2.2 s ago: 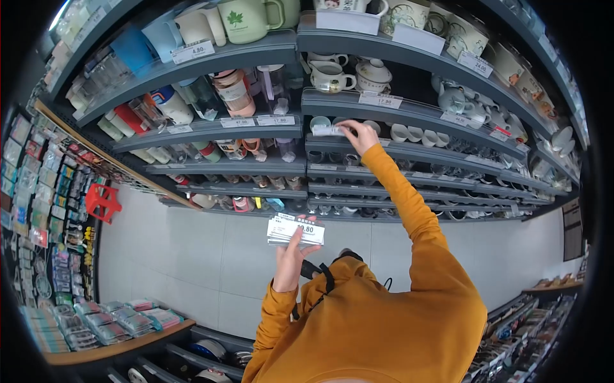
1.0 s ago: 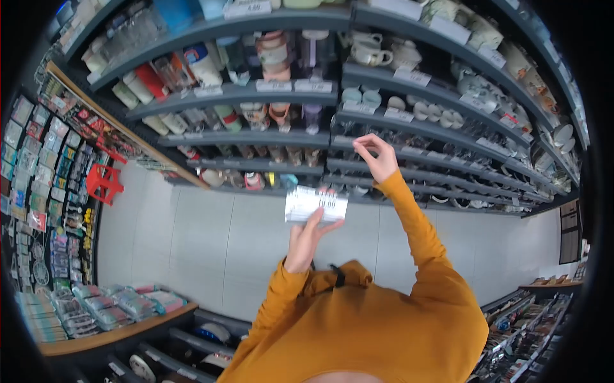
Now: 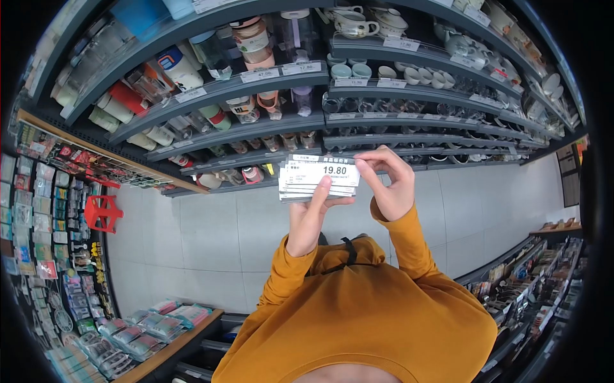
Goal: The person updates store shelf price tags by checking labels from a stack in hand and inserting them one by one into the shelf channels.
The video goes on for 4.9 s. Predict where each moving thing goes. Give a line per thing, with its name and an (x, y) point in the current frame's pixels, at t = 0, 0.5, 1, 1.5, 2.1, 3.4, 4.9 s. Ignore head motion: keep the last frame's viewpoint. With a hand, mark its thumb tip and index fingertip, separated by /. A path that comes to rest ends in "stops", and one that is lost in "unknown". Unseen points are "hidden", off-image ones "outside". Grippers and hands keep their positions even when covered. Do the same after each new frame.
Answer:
stack of white price tags: (316, 181) (368, 198) (376, 227) (315, 197) (230, 153) (218, 134) (303, 162)
white 19.80 price tag: (324, 171) (379, 180) (402, 206) (319, 146) (278, 116) (272, 124) (276, 124)
white 39.50 price tag: hidden (368, 197) (377, 227) (315, 196) (230, 152) (220, 133) (317, 148)
left hand: (324, 181)/(333, 168) (378, 198)/(382, 185) (383, 225)/(381, 214) (315, 196)/(319, 185) (228, 151)/(237, 145) (216, 131)/(225, 124) (302, 156)/(311, 149)
right hand: (359, 167)/(358, 159) (408, 189)/(411, 177) (422, 212)/(421, 204) (332, 147)/(332, 144) (285, 114)/(285, 113) (277, 118)/(280, 117) (342, 148)/(341, 140)

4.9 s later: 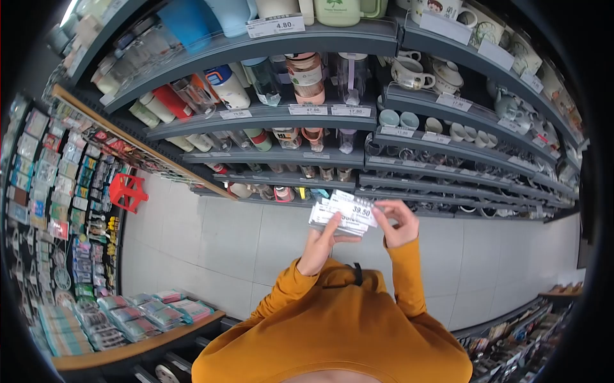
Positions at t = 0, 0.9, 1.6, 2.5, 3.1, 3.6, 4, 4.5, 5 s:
stack of white price tags: (336, 219) (304, 254) (175, 212) (174, 200) stops
white 39.50 price tag: (352, 209) (325, 243) (233, 169) (244, 150) stops
white 35.50 price tag: hidden (303, 254) (176, 210) (174, 198) stops
left hand: (336, 215)/(346, 206) (309, 255)/(315, 247) (174, 211)/(183, 203) (172, 199)/(181, 193) stops
right hand: (375, 213)/(376, 204) (337, 251)/(338, 236) (238, 172)/(240, 170) (248, 150)/(250, 149) stops

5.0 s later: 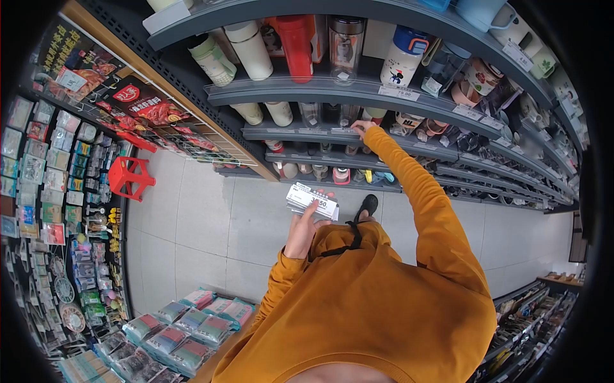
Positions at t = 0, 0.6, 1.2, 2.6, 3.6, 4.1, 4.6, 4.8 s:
stack of white price tags: (313, 202) (308, 193) (307, 202) (326, 203) (325, 216) (333, 218) (332, 217) (323, 207)
white 35.50 price tag: (314, 200) (311, 189) (313, 196) (338, 195) (341, 207) (352, 208) (363, 169) (346, 96)
left hand: (316, 201)/(321, 191) (313, 192)/(318, 179) (321, 200)/(323, 192) (335, 203)/(339, 192) (336, 212)/(340, 200) (343, 217)/(345, 204) (335, 218)/(336, 201) (324, 209)/(327, 192)
right hand: (354, 130)/(353, 128) (357, 160)/(353, 180) (340, 196)/(343, 187) (364, 196)/(366, 180) (369, 204)/(367, 188) (369, 210)/(369, 188) (382, 168)/(379, 156) (376, 104)/(373, 92)

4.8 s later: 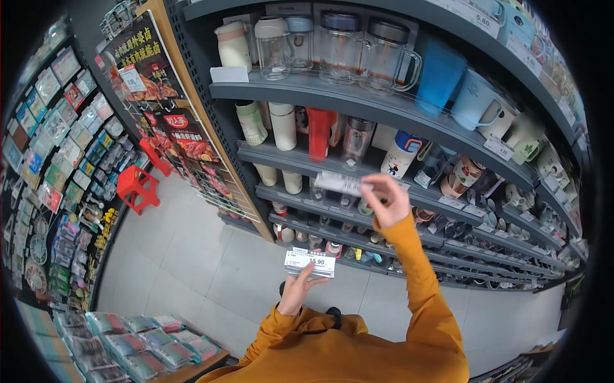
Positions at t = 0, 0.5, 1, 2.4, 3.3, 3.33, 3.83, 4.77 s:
stack of white price tags: (310, 263) (246, 206) (240, 204) (297, 312) (291, 327) (291, 328) (304, 333) (302, 335)
white 35.50 price tag: (342, 184) (272, 54) (268, 74) (276, 83) stops
white 15.90 price tag: (311, 261) (247, 204) (240, 202) (323, 286) (315, 309) (317, 310) (330, 320) (324, 324)
left hand: (311, 265)/(316, 253) (246, 207)/(257, 199) (238, 204)/(251, 197) (301, 316)/(313, 302) (295, 332)/(306, 315) (295, 333)/(306, 316) (308, 337)/(317, 321) (305, 340)/(313, 324)
right hand: (364, 191)/(364, 182) (294, 54)/(297, 48) (287, 66)/(286, 59) (348, 303)/(346, 298) (344, 324)/(349, 302) (345, 325)/(350, 303) (360, 332)/(365, 310) (353, 335)/(360, 313)

